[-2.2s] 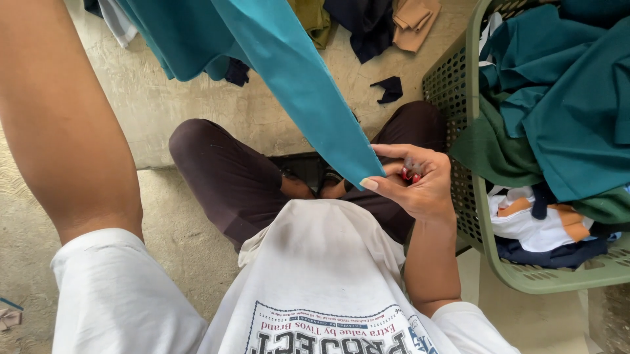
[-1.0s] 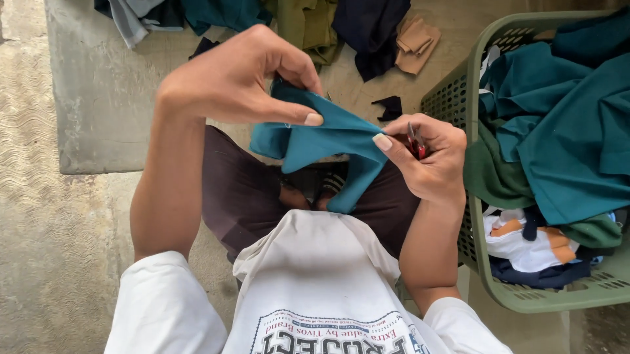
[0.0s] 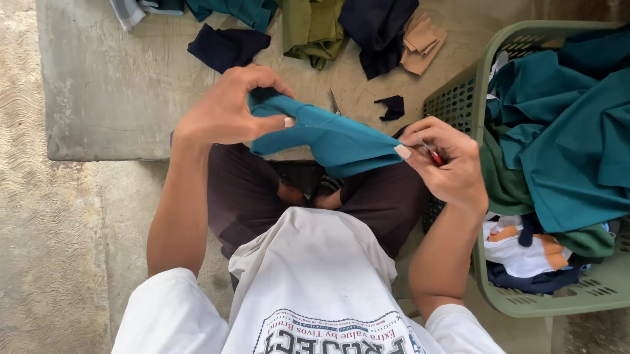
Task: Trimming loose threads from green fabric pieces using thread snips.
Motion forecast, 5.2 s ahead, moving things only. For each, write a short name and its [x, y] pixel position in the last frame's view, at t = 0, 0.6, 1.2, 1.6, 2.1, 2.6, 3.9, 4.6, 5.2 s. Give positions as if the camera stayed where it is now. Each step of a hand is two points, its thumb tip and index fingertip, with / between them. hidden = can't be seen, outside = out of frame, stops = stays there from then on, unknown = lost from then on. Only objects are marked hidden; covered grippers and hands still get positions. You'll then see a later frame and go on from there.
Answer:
teal fabric piece: [330, 136] [320, 140] [316, 163] [318, 164] [322, 164] [325, 163] [320, 167] [323, 163] [328, 163]
red-handled thread snips: [432, 154] [401, 156] [389, 150] [385, 155] [391, 144] [399, 147] [389, 147] [403, 145] [406, 142]
left hand: [287, 118]/[292, 100] [316, 122]/[332, 118] [328, 130]/[334, 137] [339, 131]/[340, 141] [350, 148]/[351, 141] [357, 155]/[356, 146] [323, 143]/[311, 156] [347, 168]/[339, 168] [355, 165]/[310, 172]
right hand: [401, 145]/[403, 147] [371, 158]/[375, 143] [354, 146]/[356, 139] [350, 144]/[351, 140] [369, 128]/[363, 134] [380, 128]/[374, 133] [363, 170]/[360, 113] [371, 134]/[372, 138] [370, 129]/[372, 136]

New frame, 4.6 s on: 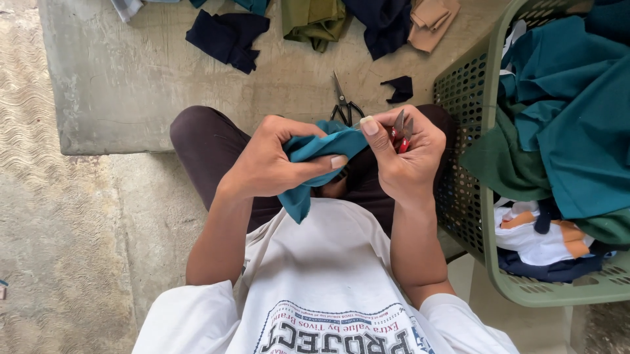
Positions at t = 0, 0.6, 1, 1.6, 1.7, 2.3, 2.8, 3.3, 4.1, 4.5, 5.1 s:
teal fabric piece: [315, 155] [318, 157] [314, 159] [306, 158] [304, 158] [301, 152] [299, 158] [298, 159] [304, 155] stops
red-handled thread snips: [402, 133] [404, 130] [411, 128] [431, 122] [426, 120] [369, 171] [360, 175] [356, 176] [359, 173] [362, 171] [356, 170]
left hand: [340, 161]/[331, 161] [348, 157]/[299, 167] [346, 165]/[299, 164] [336, 152]/[290, 162] [332, 153]/[287, 162] [326, 156]/[276, 166] [329, 170]/[271, 168] [331, 169]/[270, 164] [335, 179]/[281, 157] stops
right hand: [367, 121]/[368, 126] [365, 117]/[368, 124] [370, 118]/[373, 124] [403, 101]/[396, 111] [397, 102]/[392, 111] [377, 168]/[353, 162] [367, 175]/[347, 164] [362, 175]/[341, 165] [366, 178]/[351, 170] [370, 177]/[357, 168] [363, 176]/[347, 170]

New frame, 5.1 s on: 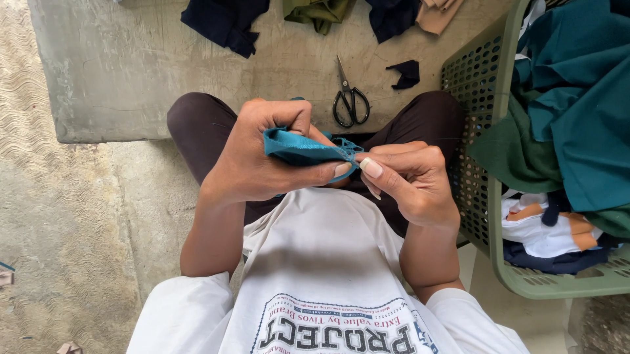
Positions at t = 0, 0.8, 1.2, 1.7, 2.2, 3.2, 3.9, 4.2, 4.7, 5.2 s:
teal fabric piece: [305, 149] [306, 149] [297, 143] [291, 138] [303, 137] [298, 156] [306, 135] [305, 147] [305, 147] [309, 150]
red-handled thread snips: [361, 164] [363, 163] [368, 165] [369, 160] [379, 152] [485, 99] [454, 118] [449, 107] [420, 105] [361, 159]
left hand: [339, 175]/[280, 151] [340, 175]/[280, 150] [319, 173]/[264, 144] [318, 167]/[253, 143] [332, 166]/[340, 115] [298, 150]/[303, 130] [294, 93]/[299, 87] [305, 96]/[318, 93] [325, 154]/[331, 115] [326, 144]/[329, 119]
right hand: [368, 171]/[351, 163] [372, 170]/[354, 162] [380, 169]/[358, 163] [340, 182]/[344, 161] [346, 156]/[348, 145] [456, 86]/[451, 90] [427, 94]/[424, 104] [432, 84]/[420, 93] [398, 87]/[396, 75] [371, 161]/[353, 150]

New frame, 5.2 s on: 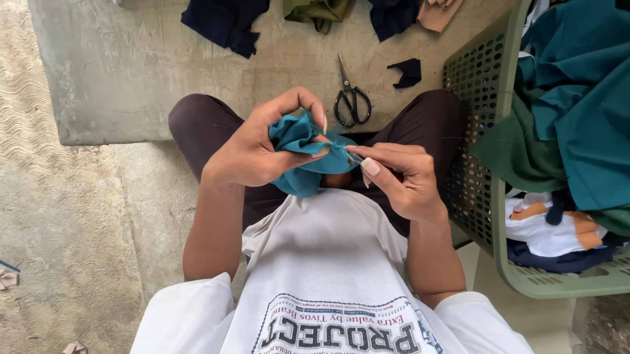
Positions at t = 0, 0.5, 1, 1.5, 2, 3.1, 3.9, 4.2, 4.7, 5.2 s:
red-handled thread snips: [360, 160] [361, 165] [359, 163] [357, 167] [355, 161] [376, 159] [358, 154] [360, 158] [354, 156] [356, 146]
left hand: [323, 146]/[326, 121] [331, 156]/[333, 137] [334, 158]/[332, 142] [336, 162]/[337, 140] [333, 159]/[338, 136] [329, 151]/[332, 128] [324, 146]/[324, 125] [324, 147]/[326, 126] [314, 156]/[317, 119] [316, 156]/[321, 120]
right hand: [370, 162]/[351, 151] [370, 163]/[351, 163] [369, 163]/[354, 163] [366, 166]/[346, 163] [364, 160]/[343, 159] [382, 160]/[356, 153] [367, 154]/[348, 146] [371, 158]/[353, 160] [365, 160]/[350, 159] [362, 152]/[350, 140]

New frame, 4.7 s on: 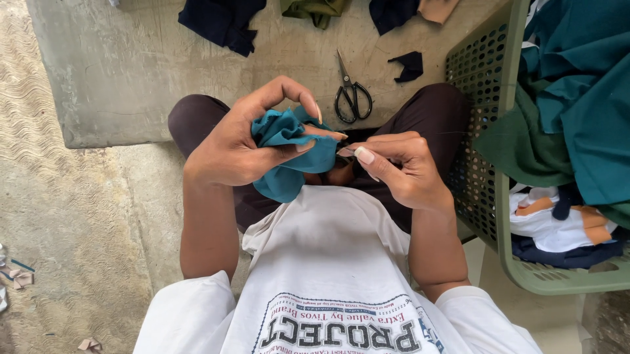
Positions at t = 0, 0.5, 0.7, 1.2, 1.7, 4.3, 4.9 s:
teal fabric piece: [292, 149] [293, 151] [292, 151] [292, 151] [289, 151] [283, 66] [307, 23]
red-handled thread snips: [351, 152] [353, 142] [369, 147] [371, 148] [378, 135] [392, 69] outside
left hand: [308, 154]/[310, 116] [310, 154]/[314, 117] [308, 158]/[313, 119] [310, 151]/[314, 117] [307, 150]/[307, 118] [290, 3]/[326, 8] [302, 68]/[296, 78]
right hand: [363, 156]/[347, 156] [359, 148]/[347, 136] [354, 145]/[344, 135] [345, 137]/[335, 128] [349, 148]/[358, 95] [349, 88]/[362, 78] outside

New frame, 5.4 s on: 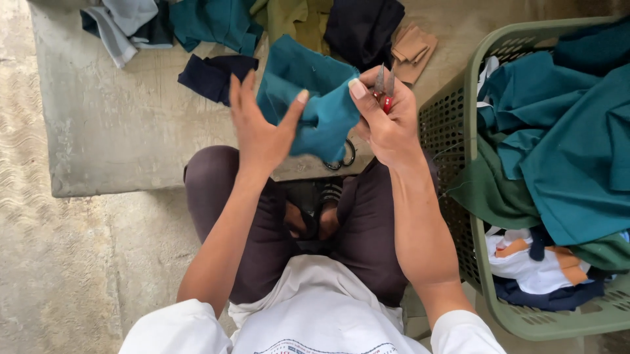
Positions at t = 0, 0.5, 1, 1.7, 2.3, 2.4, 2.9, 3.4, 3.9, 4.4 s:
teal fabric piece: [310, 100] [325, 127] [328, 113] [327, 135] [327, 116] [322, 109] [318, 100] [311, 85] [309, 87] [327, 96]
red-handled thread snips: [384, 90] [404, 87] [389, 76] [392, 89] [388, 91] [380, 96] [372, 105] [362, 99] [395, 97] [419, 85]
left hand: [302, 94]/[262, 73] [328, 61]/[327, 53] [336, 99]/[332, 129] [323, 82]/[326, 111] [336, 48]/[336, 61] [335, 34]/[332, 47] [325, 28]/[322, 27] [339, 54]/[328, 39] [360, 67]/[354, 60] [290, 79]/[289, 113]
right hand: [358, 89]/[357, 92] [376, 90]/[372, 85] [368, 75]/[366, 75] [365, 89]/[361, 90] [351, 97]/[356, 90] [346, 100]/[352, 95] [391, 84]/[355, 69] [373, 88]/[352, 73] [372, 91]/[370, 81] [401, 71]/[389, 73]

